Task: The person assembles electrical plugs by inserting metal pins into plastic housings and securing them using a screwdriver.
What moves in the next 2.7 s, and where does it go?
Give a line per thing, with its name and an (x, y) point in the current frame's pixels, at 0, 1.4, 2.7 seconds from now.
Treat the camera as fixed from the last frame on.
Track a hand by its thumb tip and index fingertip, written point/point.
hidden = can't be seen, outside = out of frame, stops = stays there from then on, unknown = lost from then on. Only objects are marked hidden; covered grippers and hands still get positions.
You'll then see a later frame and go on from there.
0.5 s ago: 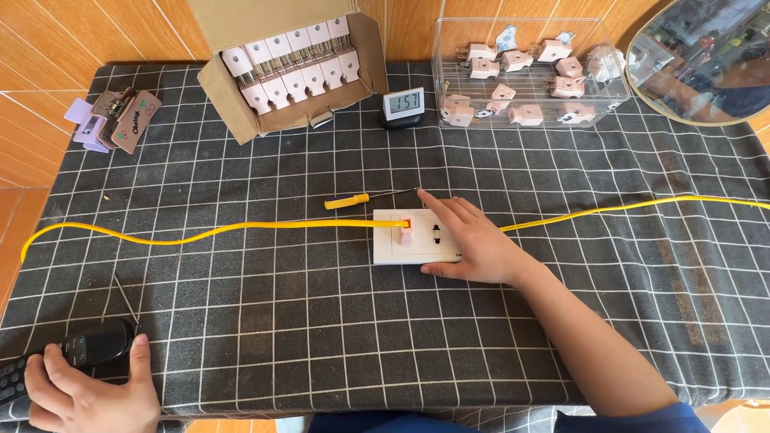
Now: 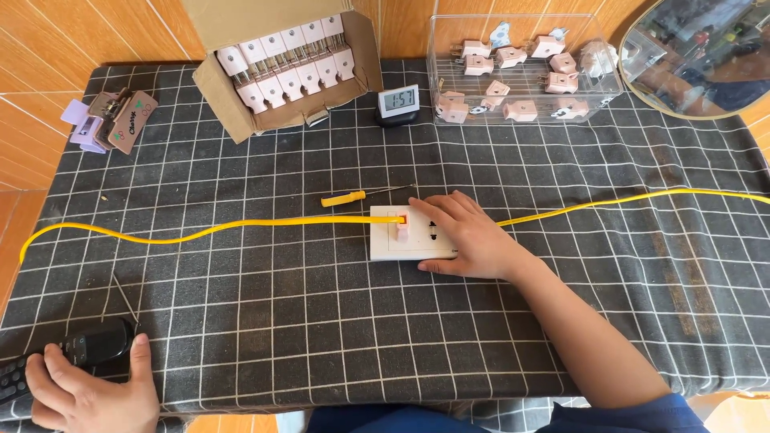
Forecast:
pink plug with yellow cable: (402, 226) (437, 220) (435, 223)
left hand: (143, 333)/(47, 350) (453, 233)/(436, 211) (150, 316)/(68, 328)
right hand: (420, 269)/(411, 203) (425, 264)/(432, 172) (420, 266)/(416, 202)

